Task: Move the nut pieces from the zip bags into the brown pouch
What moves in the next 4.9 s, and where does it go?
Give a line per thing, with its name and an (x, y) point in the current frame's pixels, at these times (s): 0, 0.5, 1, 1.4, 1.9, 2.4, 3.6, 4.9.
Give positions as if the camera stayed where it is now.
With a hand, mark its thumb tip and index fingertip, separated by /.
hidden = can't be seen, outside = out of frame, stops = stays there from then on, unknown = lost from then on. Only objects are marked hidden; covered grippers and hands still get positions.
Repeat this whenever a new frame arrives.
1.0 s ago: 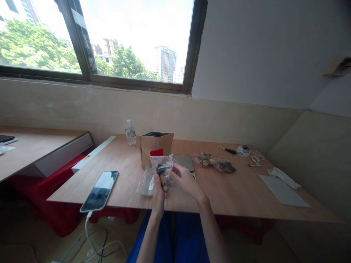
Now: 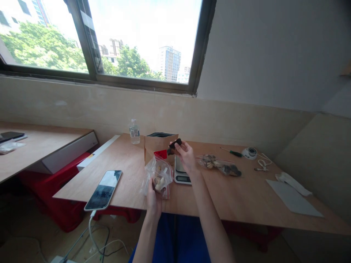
clear zip bag of light and dark nut pieces: (161, 175) (159, 177) (159, 176) (159, 172) (160, 171) (159, 172) (153, 167) (156, 172)
dark nut pieces: (175, 144) (154, 135) hidden hidden hidden hidden hidden hidden
small bunch of dark nut pieces: hidden hidden hidden hidden hidden (166, 171) (166, 133) hidden
right hand: (175, 143)/(176, 142) (154, 137)/(152, 133) (160, 136)/(159, 129) (163, 166)/(157, 165) (164, 164)/(165, 166) (158, 177)/(155, 171) (162, 133)/(158, 123) (160, 180)/(159, 171)

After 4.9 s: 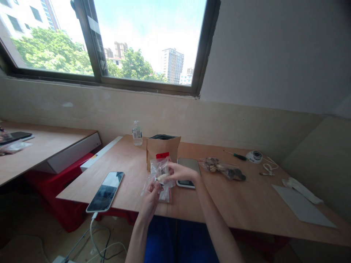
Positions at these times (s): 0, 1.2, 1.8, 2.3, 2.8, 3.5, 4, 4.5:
clear zip bag of light and dark nut pieces: (158, 175) (156, 178) (159, 178) (167, 172) (167, 180) (159, 181) stops
clear zip bag of dark nut pieces: (235, 174) (235, 174) (235, 174) (235, 174) (235, 174) (230, 167) (190, 189) (179, 183)
pale nut pieces: (163, 177) (173, 132) hidden hidden hidden hidden hidden hidden
left hand: (159, 183)/(160, 173) (150, 179)/(147, 180) (153, 181)/(150, 179) (156, 184)/(152, 177) (159, 183)/(159, 180) (174, 184)/(174, 175) (185, 187)/(182, 191) (180, 183)/(184, 189)
right hand: (162, 183)/(161, 174) (171, 135)/(171, 132) (174, 147)/(174, 143) (176, 161)/(174, 164) (179, 172)/(177, 167) (229, 170)/(230, 165) (198, 181)/(204, 175) (185, 188)/(182, 184)

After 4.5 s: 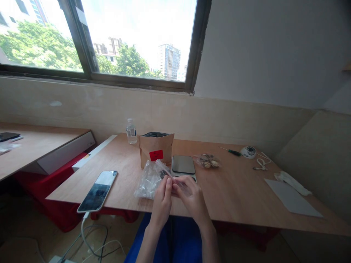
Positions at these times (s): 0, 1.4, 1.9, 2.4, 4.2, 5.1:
clear zip bag of dark nut pieces: (168, 180) (178, 179) (173, 178) (167, 177) (162, 177) (155, 176)
brown and dark nut slices: hidden hidden hidden (172, 177) (171, 172) (156, 134)
left hand: (172, 180)/(175, 185) (167, 179)/(166, 172) (165, 180)/(170, 183) (159, 177)/(164, 173) (153, 176)/(160, 171) (145, 177)/(153, 171)
right hand: (176, 184)/(173, 181) (193, 176)/(193, 171) (169, 180)/(170, 166) (167, 175)/(165, 166) (171, 174)/(174, 164) (151, 134)/(151, 133)

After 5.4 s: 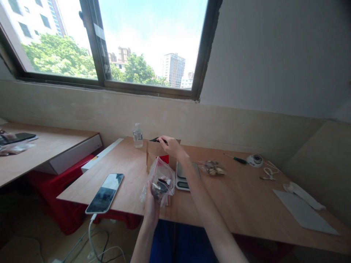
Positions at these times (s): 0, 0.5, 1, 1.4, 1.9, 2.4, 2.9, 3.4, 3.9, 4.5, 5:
clear zip bag of dark nut pieces: (162, 180) (162, 181) (161, 179) (157, 179) (161, 178) (159, 176) (156, 175) (156, 173) (157, 175) (157, 177) (157, 178)
brown nut pieces: hidden hidden hidden (166, 177) (170, 175) (170, 166) (167, 135) hidden hidden hidden hidden
small black nut piece: hidden hidden hidden hidden hidden (159, 181) (154, 182) (154, 179) (156, 181) (170, 158) hidden
left hand: (151, 181)/(159, 174) (151, 181)/(155, 173) (157, 186)/(155, 171) (160, 184)/(156, 173) (164, 184)/(163, 177) (158, 181)/(157, 176) (154, 181)/(152, 176) (155, 182)/(152, 175) (161, 185)/(156, 176) (157, 183)/(152, 177) (157, 183)/(152, 176)
right hand: (160, 140)/(156, 142) (170, 137)/(164, 139) (168, 164)/(162, 166) (161, 182)/(158, 179) (164, 180)/(163, 178) (168, 165)/(167, 163) (163, 136)/(161, 132) (169, 134)/(166, 136) (161, 177)/(158, 175) (172, 157)/(171, 155) (169, 151)/(167, 147)

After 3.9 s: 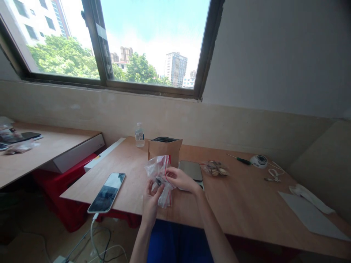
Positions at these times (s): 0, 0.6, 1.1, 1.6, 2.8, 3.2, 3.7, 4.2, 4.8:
clear zip bag of dark nut pieces: (159, 175) (158, 177) (159, 178) (167, 178) (162, 182) (161, 187) stops
clear zip bag of brown nut pieces: (214, 166) (214, 166) (214, 166) (214, 166) (214, 165) (214, 189) (188, 202) (187, 196) (197, 187)
small black nut piece: (158, 181) (172, 158) hidden hidden hidden hidden hidden hidden hidden
left hand: (163, 185)/(158, 176) (158, 183)/(154, 177) (158, 183)/(154, 176) (158, 182)/(157, 176) (164, 187)/(166, 179) (180, 187)/(182, 178) (183, 191)/(178, 200) (178, 185)/(179, 189) (180, 188)/(178, 197)
right hand: (163, 177)/(160, 175) (174, 157)/(173, 155) (171, 151)/(169, 147) (178, 166)/(177, 168) (222, 160)/(220, 161) (227, 171)/(222, 169) (191, 180)/(192, 178) (180, 190)/(178, 191) (209, 181)/(205, 181)

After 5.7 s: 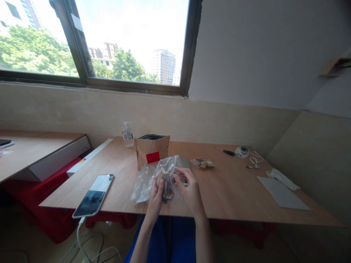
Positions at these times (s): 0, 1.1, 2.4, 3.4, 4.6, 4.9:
clear zip bag of brown nut pieces: (167, 179) (156, 181) (154, 178) (143, 174) (148, 175) (149, 175)
tan nut slice: hidden hidden (158, 173) (160, 130) hidden hidden
round brown nut slice: hidden hidden hidden (147, 172) (158, 144) (157, 138)
left hand: (162, 181)/(161, 173) (147, 179)/(155, 175) (155, 181)/(150, 170) (140, 180)/(137, 170) (144, 179)/(142, 171) (141, 182)/(141, 170)
right hand: (177, 176)/(175, 170) (162, 182)/(157, 175) (155, 176)/(155, 169) (165, 128)/(166, 131) (160, 137)/(159, 137) (156, 135)/(152, 133)

